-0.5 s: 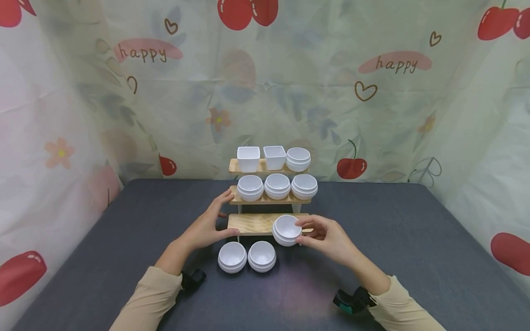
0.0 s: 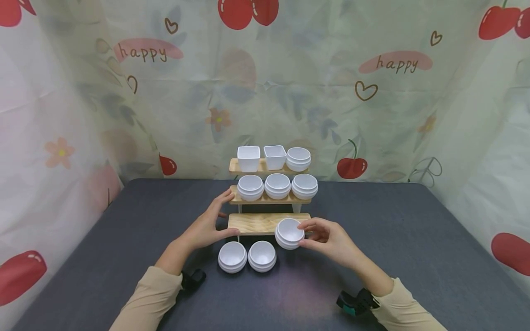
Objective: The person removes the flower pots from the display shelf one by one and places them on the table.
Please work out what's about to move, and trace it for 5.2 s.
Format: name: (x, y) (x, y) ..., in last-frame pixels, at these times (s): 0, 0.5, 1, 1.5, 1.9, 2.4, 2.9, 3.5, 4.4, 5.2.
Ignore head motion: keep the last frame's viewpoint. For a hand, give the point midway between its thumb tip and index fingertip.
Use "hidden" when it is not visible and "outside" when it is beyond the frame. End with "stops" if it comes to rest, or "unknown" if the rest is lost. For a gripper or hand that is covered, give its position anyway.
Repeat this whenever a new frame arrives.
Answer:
round white flower pot: (290, 234) (291, 238) (293, 241) (293, 246) (292, 250) (292, 252) stops
right hand: (298, 234) (299, 237) (300, 240) (301, 243) (300, 247) (299, 249) (298, 251) (298, 253) (300, 252) (310, 216)

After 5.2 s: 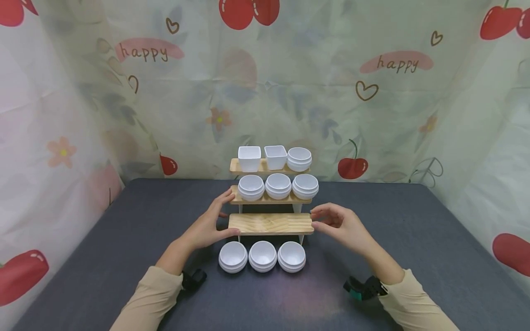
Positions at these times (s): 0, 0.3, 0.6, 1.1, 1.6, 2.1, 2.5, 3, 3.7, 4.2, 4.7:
round white flower pot: (306, 187) (306, 187) (306, 187) (306, 187) (306, 187) (306, 187) (307, 187) (310, 190) (312, 193) (314, 196) (314, 200)
right hand: (310, 216) (316, 198) (316, 192) (312, 188) (309, 187) (309, 187) (310, 187) (314, 189) (316, 193) (318, 197) (318, 201)

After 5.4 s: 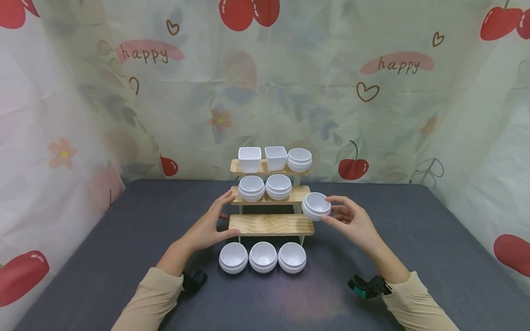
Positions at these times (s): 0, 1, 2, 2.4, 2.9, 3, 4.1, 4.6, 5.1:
round white flower pot: (316, 207) (317, 213) (319, 221) (320, 224) (322, 229) (322, 230) (322, 245) (322, 249) (322, 252)
right hand: (321, 208) (323, 214) (325, 221) (327, 224) (329, 228) (329, 229) (329, 241) (329, 246) (329, 249)

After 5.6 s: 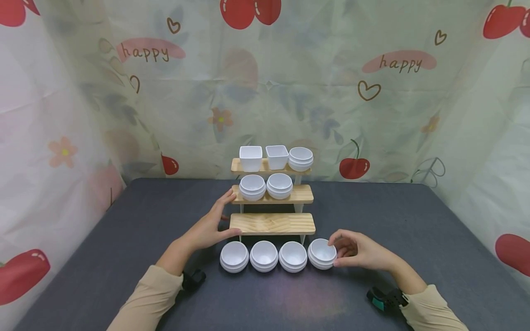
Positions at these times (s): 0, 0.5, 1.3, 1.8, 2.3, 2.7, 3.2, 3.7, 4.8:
right hand: (329, 251) (329, 252) (330, 248) (326, 234) (316, 209) (307, 198) (298, 192) (291, 188) (285, 187)

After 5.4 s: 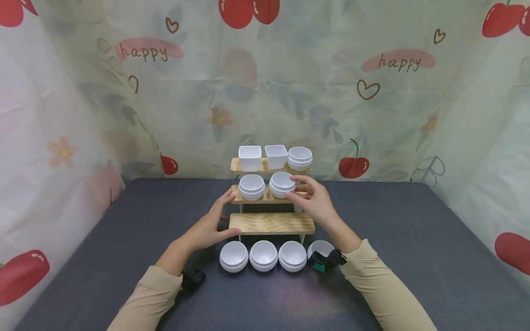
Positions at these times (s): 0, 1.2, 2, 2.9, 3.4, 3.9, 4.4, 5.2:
round white flower pot: (282, 185) (293, 189) (299, 192) (306, 194) (311, 196) (315, 200) (319, 202) (327, 204)
right hand: (287, 185) (297, 190) (303, 193) (312, 195) (316, 198) (320, 201) (325, 203) (332, 206)

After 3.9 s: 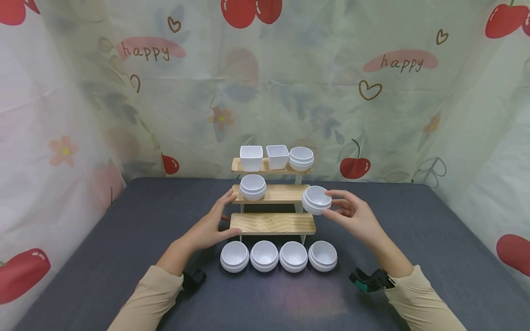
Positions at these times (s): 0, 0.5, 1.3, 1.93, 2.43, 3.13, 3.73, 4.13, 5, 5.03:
round white flower pot: (316, 200) (320, 202) (329, 205) (333, 209) (335, 213) (337, 218) (340, 221) (342, 224) (346, 228) (346, 229)
right hand: (322, 202) (326, 203) (333, 206) (339, 210) (340, 213) (343, 218) (347, 221) (349, 223) (353, 227) (353, 227)

